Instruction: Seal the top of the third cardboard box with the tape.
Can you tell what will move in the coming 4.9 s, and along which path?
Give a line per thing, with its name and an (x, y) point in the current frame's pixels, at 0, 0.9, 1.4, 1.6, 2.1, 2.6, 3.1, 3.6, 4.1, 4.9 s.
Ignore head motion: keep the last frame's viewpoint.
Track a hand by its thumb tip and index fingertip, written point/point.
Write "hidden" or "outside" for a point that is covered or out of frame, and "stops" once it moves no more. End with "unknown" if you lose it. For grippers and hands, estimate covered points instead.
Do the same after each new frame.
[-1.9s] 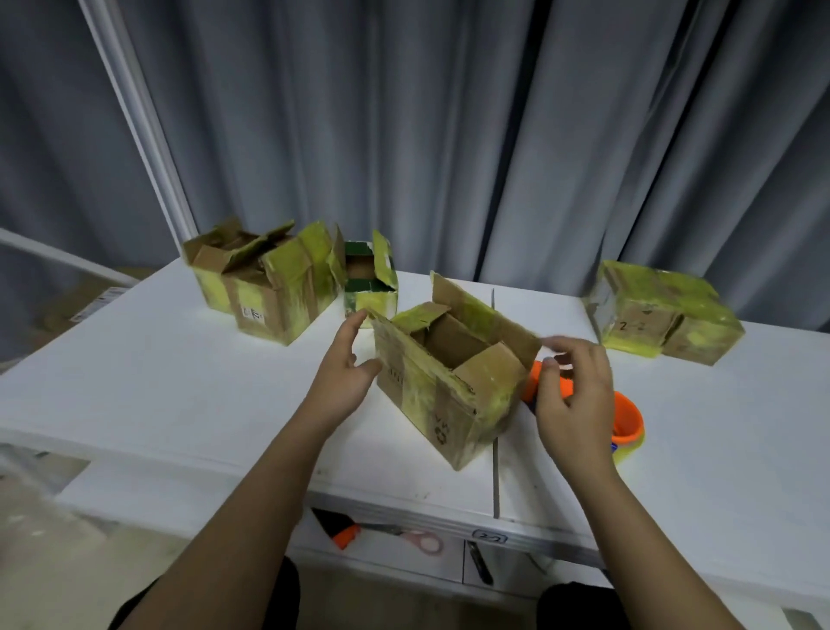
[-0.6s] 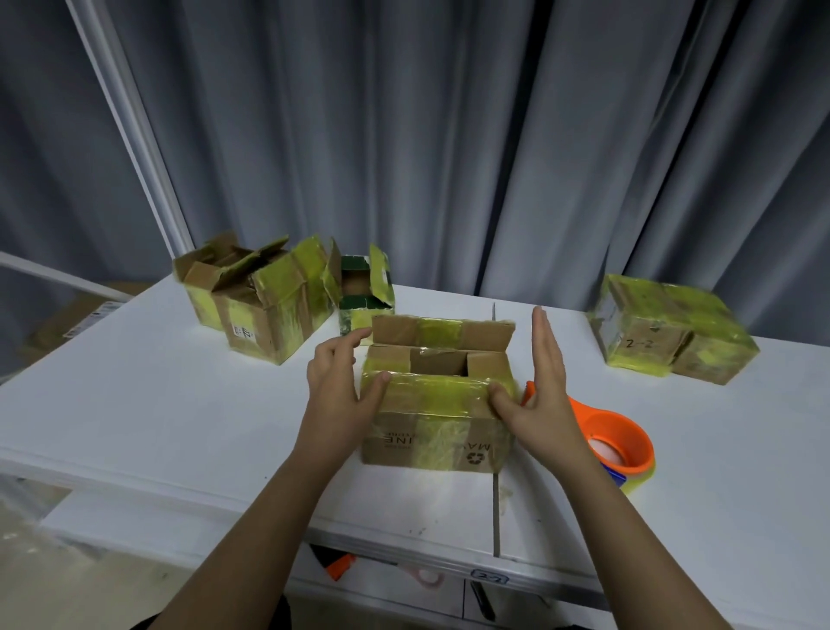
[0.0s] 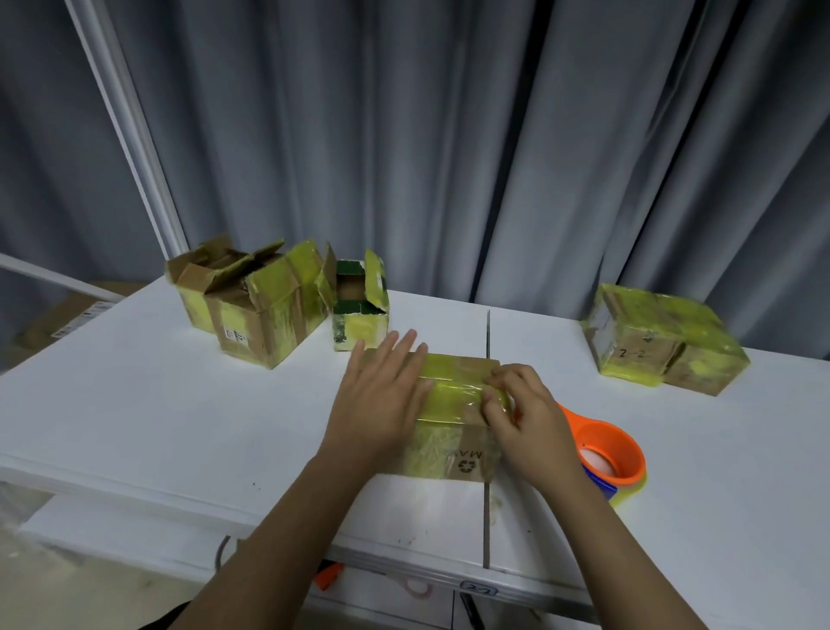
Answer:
orange and blue tape dispenser: (597, 453) (587, 436) (596, 370) (560, 363) (554, 367) (620, 457) outside (688, 578) (528, 319) (457, 318)
left hand: (432, 378)/(424, 349) (474, 415)/(429, 368) (464, 397)/(443, 338) (461, 363)/(451, 318) (468, 332)/(478, 323) (508, 346)/(514, 358) (501, 388)/(468, 399) (330, 284)/(333, 322) (380, 356)/(343, 306) (380, 372)/(343, 324)
right hand: (485, 392)/(484, 385) (555, 449)/(575, 408) (586, 398)/(603, 343) (555, 395)/(566, 343) (546, 396)/(562, 343) (583, 446)/(602, 374) (576, 564)/(633, 425) (595, 464)/(599, 341) (512, 292)/(519, 273) (451, 293)/(452, 297)

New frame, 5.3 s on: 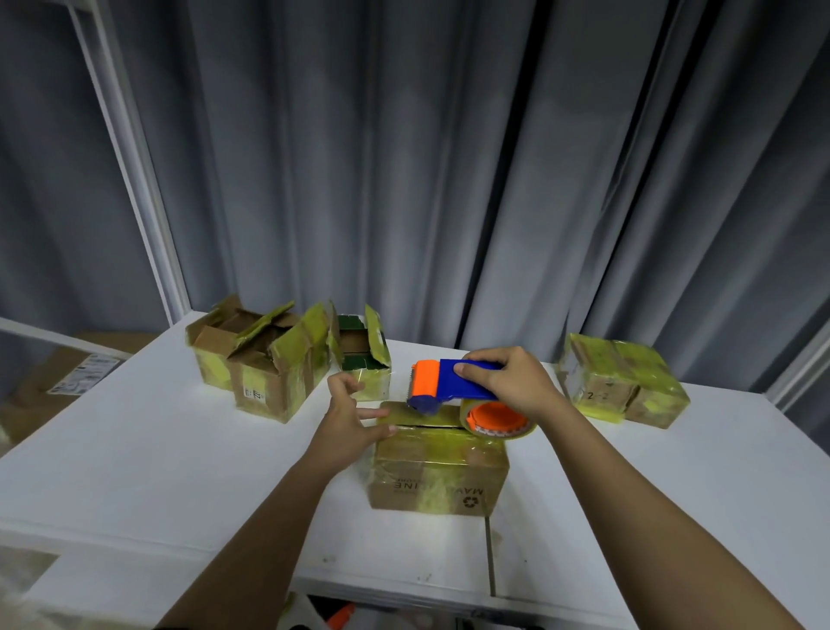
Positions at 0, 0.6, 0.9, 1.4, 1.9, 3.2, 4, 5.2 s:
left hand: (396, 429)/(366, 385) (398, 427)/(366, 385) (397, 429)/(365, 387) (337, 374)/(334, 391) (327, 375)/(325, 397) (364, 422)/(357, 435) (365, 414)/(343, 445) (434, 432)/(391, 376)
right hand: (457, 360)/(459, 360) (465, 359)/(466, 358) (458, 365)/(458, 364) (453, 368)/(453, 366) (451, 370)/(450, 367) (454, 369)/(453, 364) (454, 371)/(455, 363) (445, 373)/(447, 370)

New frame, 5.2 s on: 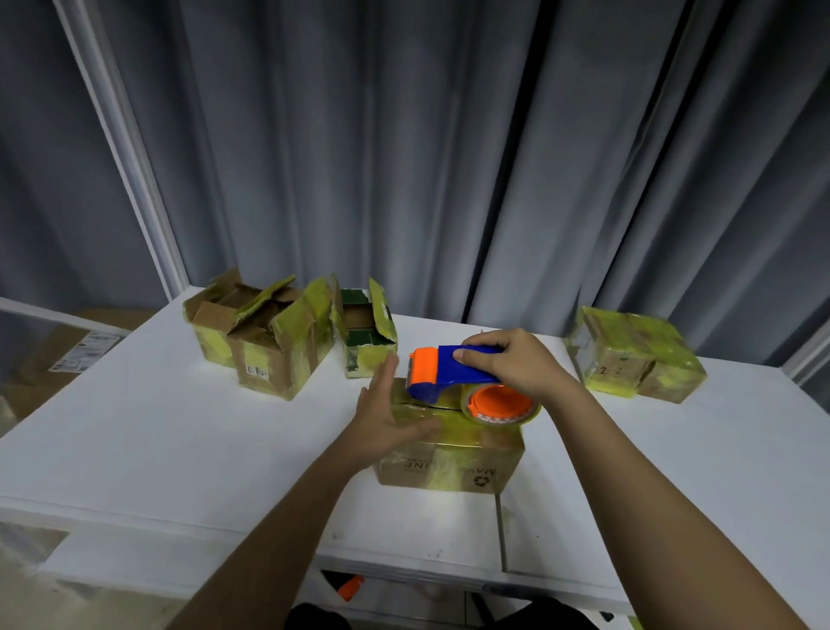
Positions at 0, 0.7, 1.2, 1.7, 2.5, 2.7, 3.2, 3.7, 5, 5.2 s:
brown cardboard box with yellow tape: (450, 439) (453, 441) (453, 437) (454, 439) (454, 438) (454, 436) (445, 434) (431, 431) (437, 432) (429, 430)
orange and blue tape dispenser: (473, 379) (474, 387) (529, 381) (527, 393) (590, 401) (584, 407) (580, 408) (567, 458) (615, 512) (617, 463)
left hand: (445, 411)/(399, 353) (450, 426)/(409, 347) (449, 431)/(426, 371) (482, 435)/(450, 384) (484, 436)/(449, 364) (482, 437)/(450, 365) (514, 403)/(452, 378) (477, 389)/(481, 374) (525, 426)/(486, 386) (505, 409)/(479, 390)
right hand: (456, 349)/(457, 346) (469, 355)/(466, 347) (512, 353)/(512, 346) (520, 368)/(517, 359) (578, 377)/(584, 375) (574, 386)/(576, 382) (567, 385)/(572, 382) (574, 426)/(567, 407) (558, 478)/(550, 468) (603, 484)/(601, 449)

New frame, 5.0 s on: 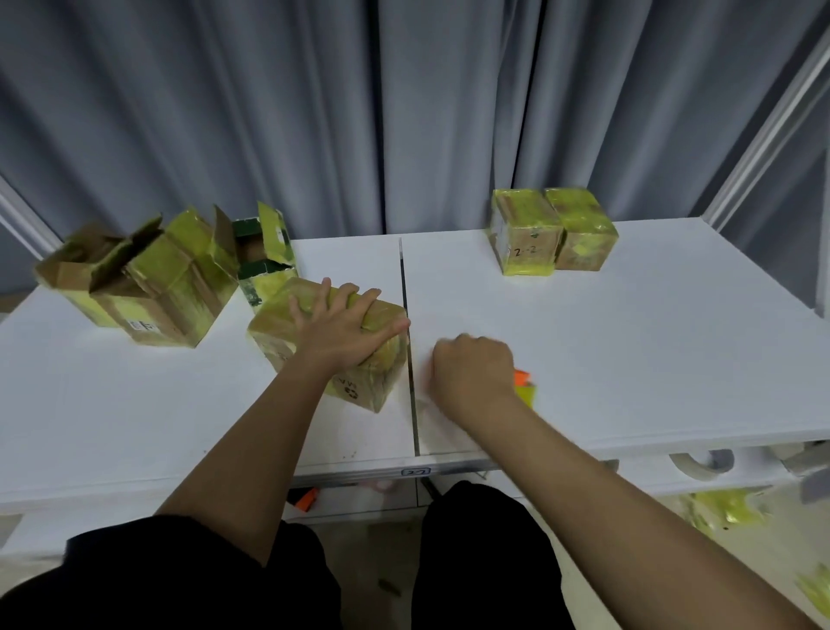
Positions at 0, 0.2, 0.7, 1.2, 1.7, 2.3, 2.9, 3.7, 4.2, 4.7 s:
brown cardboard box with yellow tape: (329, 344) (322, 344) (323, 347) (325, 354) (326, 359) (329, 362) (337, 362) (345, 355) (359, 335) (355, 338)
orange and blue tape dispenser: (516, 382) (524, 337) (497, 341) (495, 343) (495, 343) (495, 343) (495, 343) (492, 333) (443, 300) (412, 302)
left hand: (407, 318)/(379, 289) (389, 307)/(372, 295) (371, 300)/(371, 293) (373, 298)/(369, 290) (379, 307)/(364, 296) (362, 307)/(361, 291) (309, 331)/(272, 338) (383, 378)/(335, 346) (334, 343)/(346, 276) (338, 256)/(353, 252)
right hand: (447, 361)/(443, 354) (501, 359)/(497, 326) (441, 327)/(439, 299) (426, 320)/(447, 300) (411, 352)/(423, 309) (391, 322)/(401, 315) (385, 330)/(386, 322) (475, 348)/(487, 323) (468, 327)/(454, 287) (448, 332)/(429, 290)

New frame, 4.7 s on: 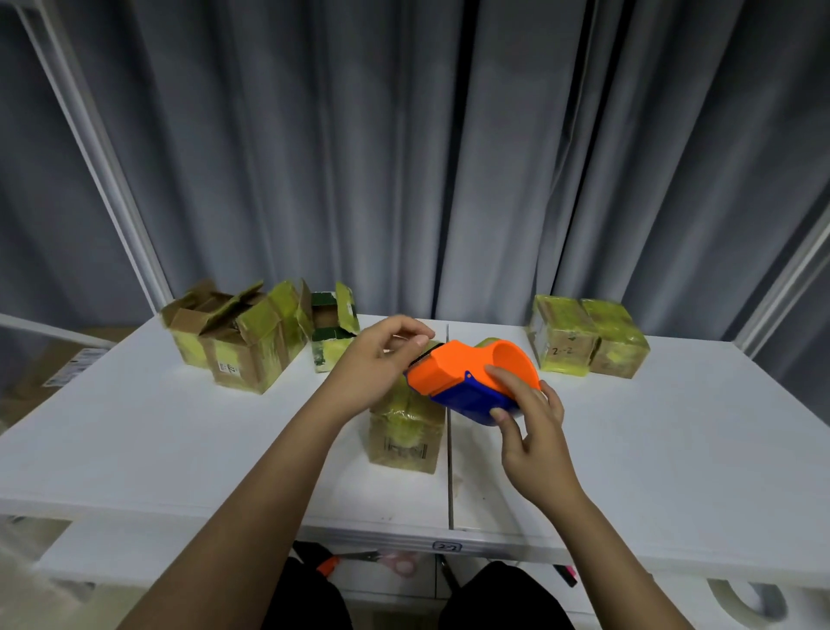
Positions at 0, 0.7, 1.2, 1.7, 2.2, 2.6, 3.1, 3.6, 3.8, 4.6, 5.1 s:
orange and blue tape dispenser: (475, 378) (466, 385) (485, 406) (491, 408) (474, 406) (461, 401) (461, 408) (465, 411) (464, 412) (469, 414) (468, 425)
left hand: (423, 334)/(435, 332) (406, 336)/(406, 342) (389, 337)/(392, 342) (363, 340)/(368, 342) (361, 376)/(352, 380) (358, 384)/(351, 394) (364, 385)/(353, 406) (369, 395)/(366, 420) (371, 396)/(368, 421) (387, 380)/(391, 367) (411, 396)/(417, 368)
right hand: (501, 408)/(490, 370) (459, 424)/(477, 363) (471, 406)/(485, 368) (479, 399)/(491, 371) (446, 382)/(462, 377) (430, 379)/(449, 371) (433, 384)/(454, 383) (436, 387)/(454, 392) (436, 389)/(454, 392) (438, 391)/(457, 385) (465, 404)/(453, 405)

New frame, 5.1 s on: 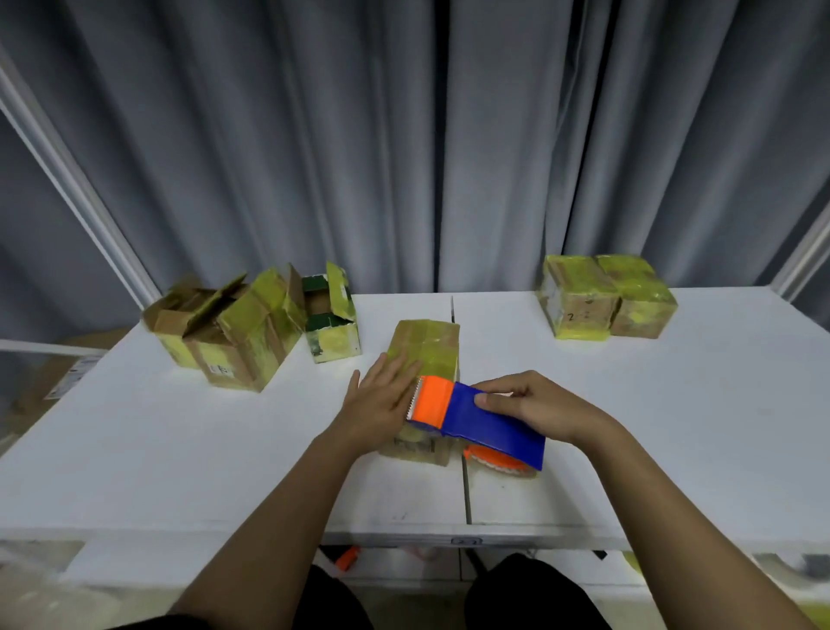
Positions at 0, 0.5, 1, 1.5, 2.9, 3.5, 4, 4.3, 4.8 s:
orange and blue tape dispenser: (477, 422) (521, 417) (598, 449) (605, 463) (566, 390) (568, 422) stops
left hand: (414, 387)/(418, 355) (431, 388)/(424, 356) (436, 391)/(428, 356) (454, 387)/(430, 353) (474, 404)/(420, 358) (442, 384)/(418, 359) (444, 385)/(425, 373) stops
right hand: (473, 396)/(460, 398) (506, 376)/(501, 380) (573, 405)/(572, 409) (573, 442)/(572, 424) (537, 423)/(546, 399) (489, 395)/(499, 370) (498, 404)/(530, 369) (472, 423)/(487, 401) (501, 413)/(477, 398)

